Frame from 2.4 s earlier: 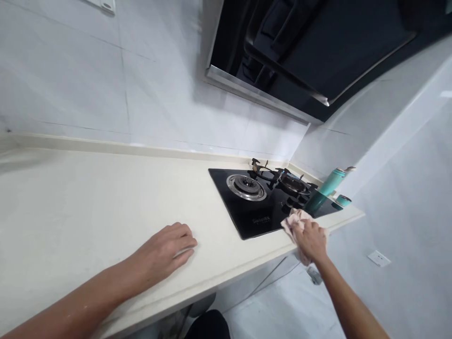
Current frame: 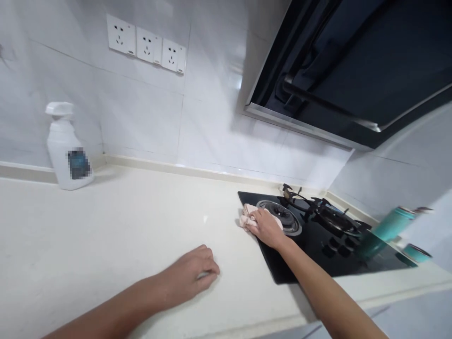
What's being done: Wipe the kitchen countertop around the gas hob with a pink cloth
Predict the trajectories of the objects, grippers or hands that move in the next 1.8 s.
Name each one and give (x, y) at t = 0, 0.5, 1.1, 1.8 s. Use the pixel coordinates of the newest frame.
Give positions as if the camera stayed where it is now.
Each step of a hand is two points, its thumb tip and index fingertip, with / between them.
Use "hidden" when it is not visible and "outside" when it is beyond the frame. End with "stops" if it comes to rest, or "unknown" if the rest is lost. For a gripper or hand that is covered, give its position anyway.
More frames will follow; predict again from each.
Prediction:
pink cloth: (256, 219) outside (302, 270) (281, 240)
left hand: (215, 275)/(219, 283) (217, 275)/(218, 284) (214, 266)/(215, 275) (217, 268)/(217, 277)
right hand: (249, 226)/(250, 220) (337, 323)/(341, 338) (328, 252)/(328, 248) (267, 237)/(271, 227)

